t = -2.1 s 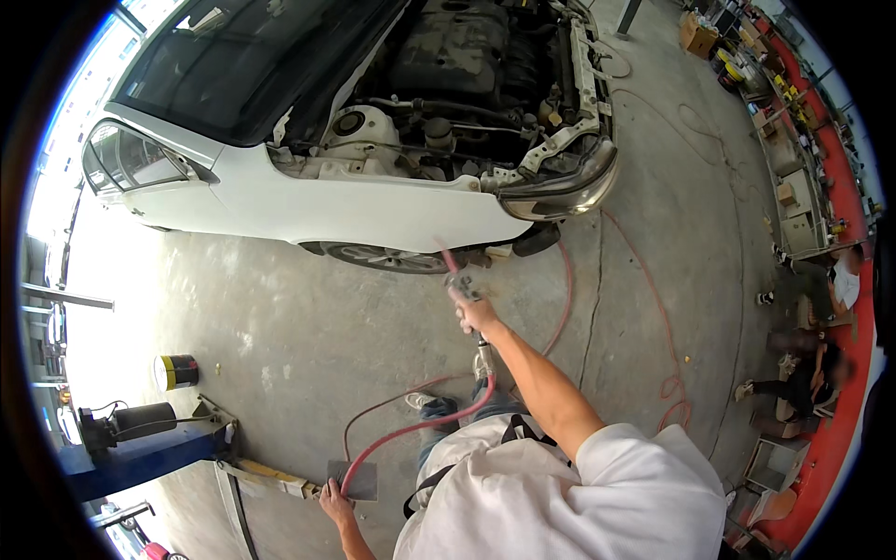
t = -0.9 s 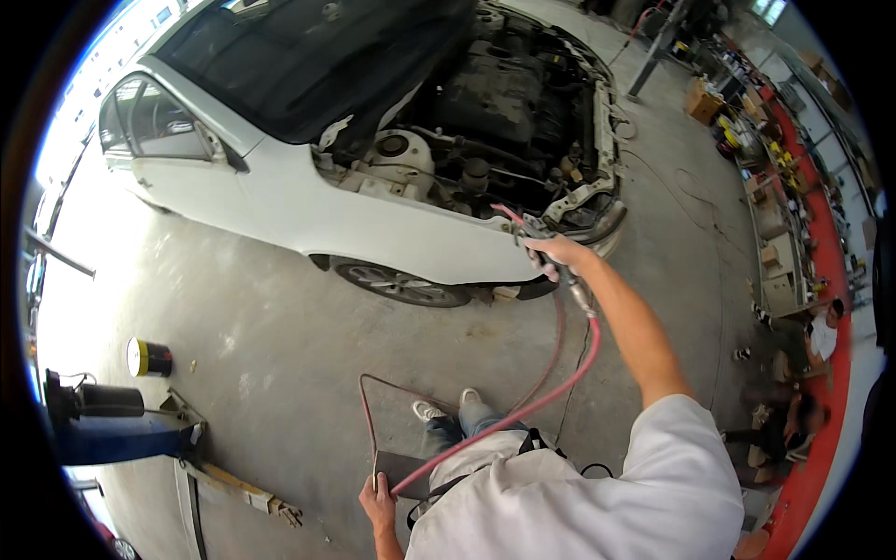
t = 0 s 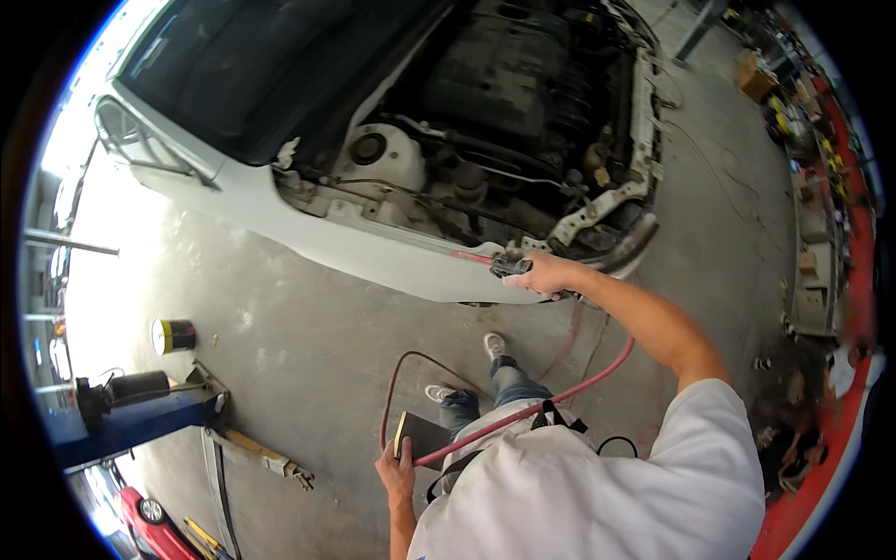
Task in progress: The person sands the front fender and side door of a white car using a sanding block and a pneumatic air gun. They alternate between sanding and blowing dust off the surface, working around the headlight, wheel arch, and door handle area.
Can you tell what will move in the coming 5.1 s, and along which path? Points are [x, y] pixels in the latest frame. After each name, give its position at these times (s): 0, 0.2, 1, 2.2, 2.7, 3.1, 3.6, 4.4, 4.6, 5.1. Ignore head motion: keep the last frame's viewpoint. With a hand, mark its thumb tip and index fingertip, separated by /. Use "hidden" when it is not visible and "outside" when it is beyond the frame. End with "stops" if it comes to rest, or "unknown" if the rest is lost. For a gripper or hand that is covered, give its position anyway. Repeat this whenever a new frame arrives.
pneumatic air gun with red nozzle: [510, 263] [452, 242] [311, 221] [355, 422] [412, 394] [389, 429] [397, 446] [387, 457] [379, 476] [389, 479]
gray and yellow sanding block: [421, 441] [409, 448] [398, 498] [435, 453] [493, 345] [489, 253] [481, 261] [497, 264] [495, 265] [493, 252]
red air hose: [539, 407] [518, 387] [370, 413] [369, 493] [404, 438] [449, 369] [437, 377] [430, 382] [424, 395] [433, 392]
left hand: [405, 439]/[402, 449] [390, 450]/[391, 460] [376, 520]/[391, 519] [408, 459]/[419, 451] [446, 437]/[461, 432] [438, 459]/[458, 450] [446, 471]/[467, 461] [437, 482]/[457, 473] [435, 495]/[456, 485] [439, 499]/[462, 489]
right hand: [508, 282]/[534, 287] [448, 260]/[477, 262] [288, 249]/[300, 256] [360, 454]/[368, 444] [507, 347]/[493, 337] [490, 259]/[496, 246] [487, 261]/[487, 255] [501, 260]/[499, 255] [503, 262]/[498, 259] [501, 256]/[498, 245]

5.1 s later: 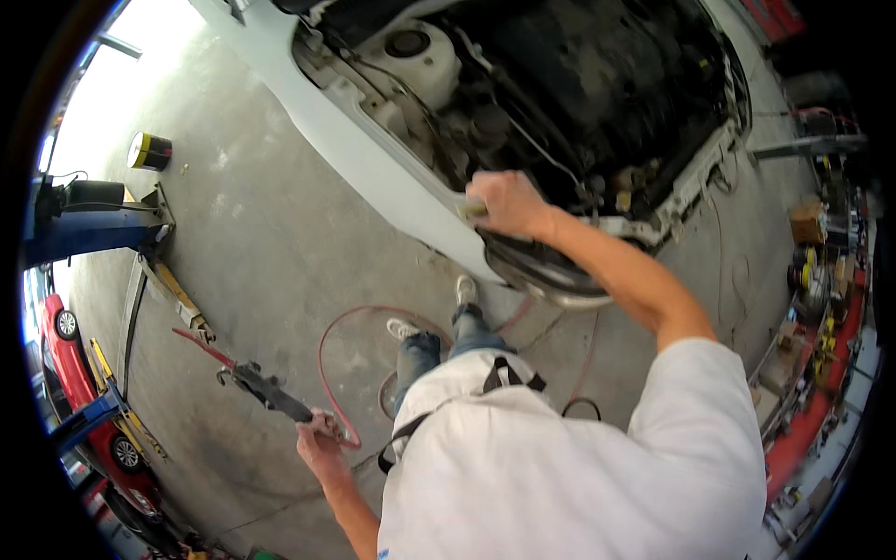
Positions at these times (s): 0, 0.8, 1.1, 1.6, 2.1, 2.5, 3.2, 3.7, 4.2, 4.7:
pneumatic air gun with red nozzle: [259, 385] [256, 388] [257, 386] [255, 389] [254, 400] [248, 403] [250, 395] [247, 385] [249, 367] [247, 371]
gray and yellow sanding block: [473, 209] [480, 202] [483, 207] [456, 200] [475, 182] [457, 198] [453, 188] [451, 196] [450, 182] [443, 210]
red air hose: [340, 316] [342, 319] [337, 319] [337, 316] [335, 320] [334, 317] [335, 308] [343, 308] [342, 297] [346, 300]
left hand: [296, 428]/[323, 428] [294, 431]/[319, 429] [295, 429]/[319, 431] [294, 430]/[320, 434] [294, 436]/[320, 437] [290, 439]/[314, 441] [291, 435]/[314, 438] [286, 424]/[309, 427] [284, 414]/[308, 421] [286, 413]/[307, 416]
right hand: [479, 217]/[482, 204] [481, 210]/[491, 200] [487, 212]/[494, 202] [470, 208]/[466, 197] [476, 203]/[483, 190] [459, 205]/[461, 188] [451, 195]/[461, 190] [445, 199]/[451, 195] [462, 200]/[456, 189] [457, 215]/[453, 212]

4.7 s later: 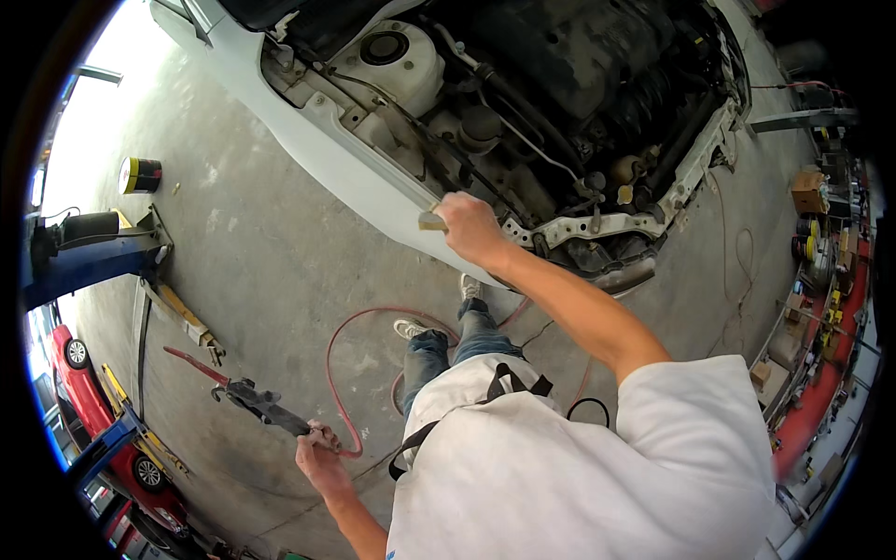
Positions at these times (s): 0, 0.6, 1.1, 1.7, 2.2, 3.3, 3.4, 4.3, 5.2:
pneumatic air gun with red nozzle: [256, 402] [261, 383] [254, 370] [214, 272] [226, 278] [208, 287] [207, 287] [217, 269] [222, 267]
gray and yellow sanding block: [434, 221] [460, 221] [435, 218] [435, 210] [359, 180] [347, 114] [350, 112] [355, 106] [344, 112]
red air hose: [344, 322] [349, 322] [338, 319] [298, 283] [287, 275] [266, 275] [265, 275] [266, 262] [269, 262]
left hand: [298, 439]/[319, 439] [300, 427]/[323, 426] [287, 415]/[308, 417] [229, 325]/[250, 331] [238, 327]/[258, 333] [222, 329]/[241, 335] [222, 330]/[241, 335] [228, 314]/[246, 321] [231, 313]/[250, 318]
right hand: [448, 225]/[444, 222] [465, 225]/[470, 219] [440, 224]/[439, 210] [441, 222]/[439, 204] [362, 196]/[364, 159] [338, 119]/[359, 109] [343, 112]/[364, 106] [341, 118]/[358, 108] [337, 116]/[356, 108]

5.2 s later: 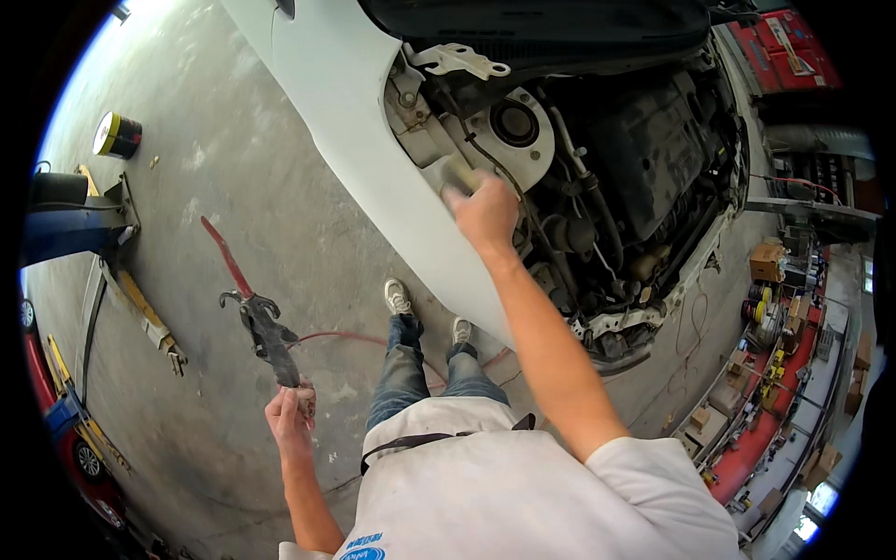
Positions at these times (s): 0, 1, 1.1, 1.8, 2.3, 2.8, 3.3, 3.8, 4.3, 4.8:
pneumatic air gun with red nozzle: [266, 330] [258, 341] [256, 332] [277, 357] [334, 391] [461, 379] [590, 375] [595, 377] [540, 297] [452, 447]
gray and yellow sanding block: [456, 179] [439, 219] [421, 186] [448, 232] [489, 284] [444, 438] [503, 448] [461, 440] [456, 441] [290, 400]
red air hose: [333, 333] [332, 342] [332, 332] [384, 366] [424, 390] [593, 405] [495, 463] [558, 482] [528, 454] [447, 491]
left hand: [287, 392]/[309, 396] [279, 396]/[302, 399] [280, 396]/[303, 400] [309, 430]/[329, 431] [368, 456]/[384, 450] [464, 448]/[444, 433] [509, 458]/[504, 440] [467, 449]/[459, 442] [463, 451]/[454, 444] [291, 406]/[279, 396]
right hand: [451, 184]/[469, 178] [446, 243]/[451, 210] [428, 212]/[435, 175] [461, 257]/[460, 226] [501, 300]/[500, 276] [496, 437]/[474, 417] [599, 374]/[575, 373] [592, 376]/[582, 383] [529, 294]/[521, 301] [448, 473]/[457, 458]

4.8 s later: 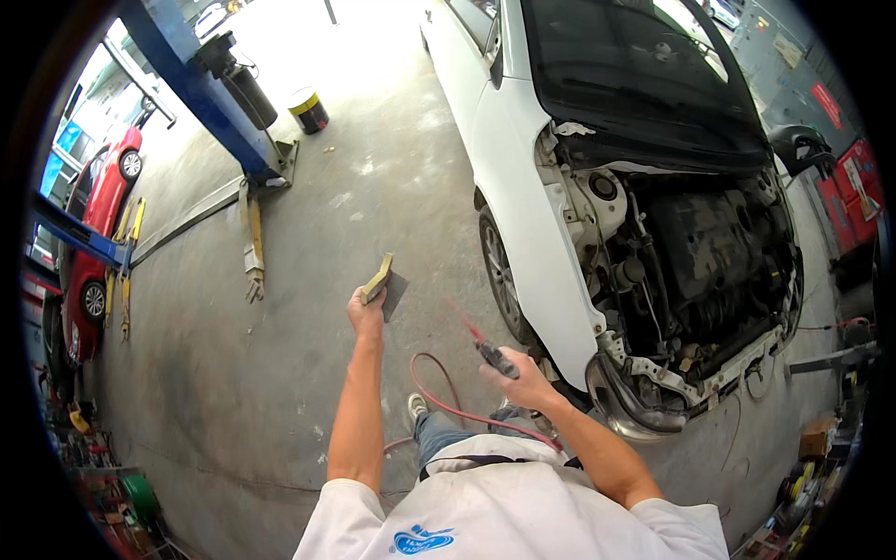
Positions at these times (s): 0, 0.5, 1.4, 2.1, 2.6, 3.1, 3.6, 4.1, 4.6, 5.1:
pneumatic air gun with red nozzle: [494, 358] [422, 351] [537, 417] [548, 402] [512, 372] [504, 279] [463, 212] [469, 138] [478, 125] [508, 105]
gray and yellow sanding block: [385, 286] [370, 256] [371, 369] [399, 387] [293, 363] [284, 345] [258, 281] [263, 198] [289, 141] [300, 139]
red air hose: [462, 413] [406, 409] [423, 417] [433, 407] [368, 422] [371, 355] [348, 267] [339, 175] [343, 154] [367, 131]
left hand: [384, 287]/[377, 280] [362, 256]/[357, 248] [375, 374]/[378, 374] [393, 382]/[391, 393] [294, 355]/[296, 362] [281, 342]/[285, 344] [253, 276]/[258, 284] [261, 193]/[264, 201] [284, 139]/[288, 143] [296, 134]/[299, 140]
right hand: [478, 383]/[490, 382] [395, 366]/[404, 370] [541, 405]/[532, 407] [560, 389]/[549, 389] [514, 365]/[511, 376] [493, 272]/[504, 283] [451, 210]/[453, 218] [460, 135]/[460, 143] [473, 120]/[471, 127] [506, 98]/[501, 105]

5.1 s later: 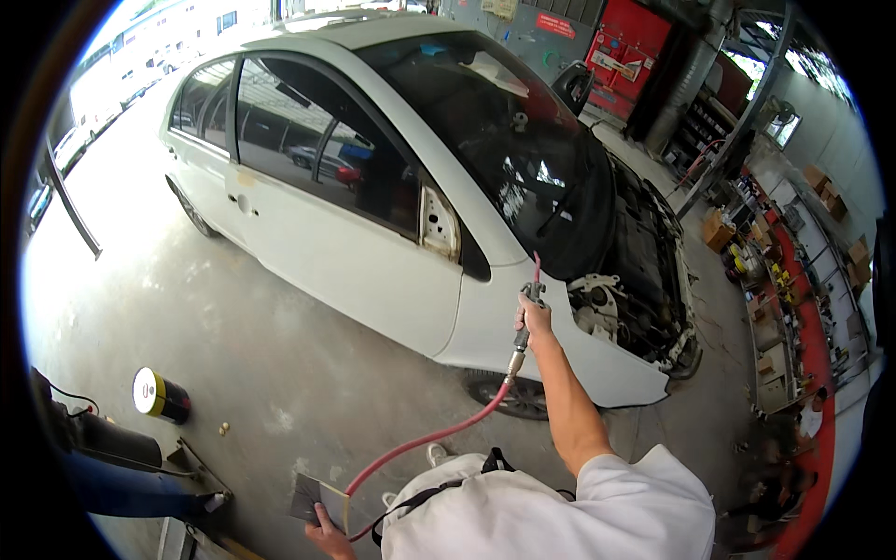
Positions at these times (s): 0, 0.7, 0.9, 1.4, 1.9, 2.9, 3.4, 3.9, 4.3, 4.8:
pneumatic air gun with red nozzle: [532, 298] [422, 168] [410, 228] [480, 333] [456, 283] [499, 372] [462, 390] [423, 366] [464, 383] [447, 345]
gray and yellow sanding block: [321, 503] [370, 514] [344, 528] [258, 541] [308, 550] [353, 537] [385, 526] [376, 511] [353, 524] [318, 499]
red air hose: [433, 437] [431, 393] [419, 426] [372, 474] [374, 451] [439, 492] [437, 480] [404, 455] [414, 478] [367, 428]
left hand: [315, 505]/[315, 502] [361, 514]/[368, 517] [333, 536]/[342, 544] [253, 549]/[250, 545] [301, 551]/[306, 549] [348, 541]/[356, 547] [381, 528]/[388, 534] [372, 514]/[377, 517] [348, 526]/[353, 530] [313, 499]/[319, 503]
right hand: [518, 291]/[523, 303] [410, 173]/[419, 179] [396, 237]/[404, 243] [464, 328]/[469, 339] [440, 283]/[448, 292] [487, 375]/[498, 377] [456, 394]/[466, 393] [416, 371]/[428, 365] [455, 386]/[466, 387] [430, 351]/[437, 355]

